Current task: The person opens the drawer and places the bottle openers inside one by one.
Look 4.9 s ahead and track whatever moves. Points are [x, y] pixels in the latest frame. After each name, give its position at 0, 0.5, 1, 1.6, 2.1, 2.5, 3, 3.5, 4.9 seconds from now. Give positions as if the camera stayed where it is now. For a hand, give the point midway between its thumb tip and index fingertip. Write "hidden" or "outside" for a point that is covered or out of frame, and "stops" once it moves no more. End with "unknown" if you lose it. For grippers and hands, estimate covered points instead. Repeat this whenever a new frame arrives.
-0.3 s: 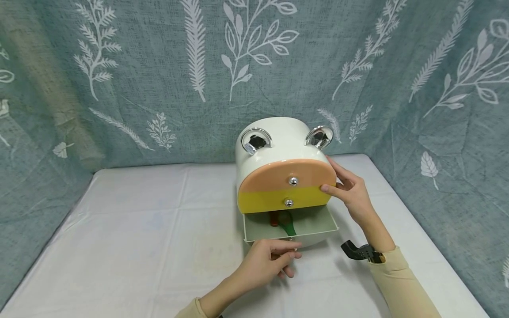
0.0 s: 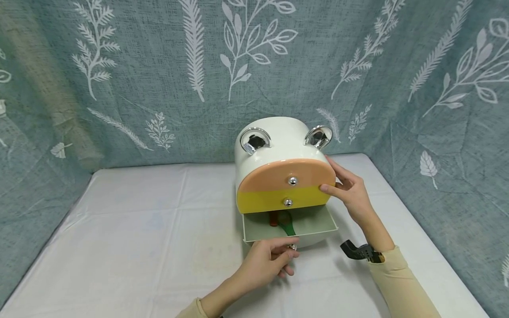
pale green drawer with silver knob: [291, 237] [291, 237] [291, 237] [291, 237] [290, 237] [290, 235] [288, 229] [287, 221] [286, 217]
left hand: [287, 244] [287, 246] [285, 244] [284, 244] [284, 244] [283, 241] [282, 234] [279, 224] [278, 220]

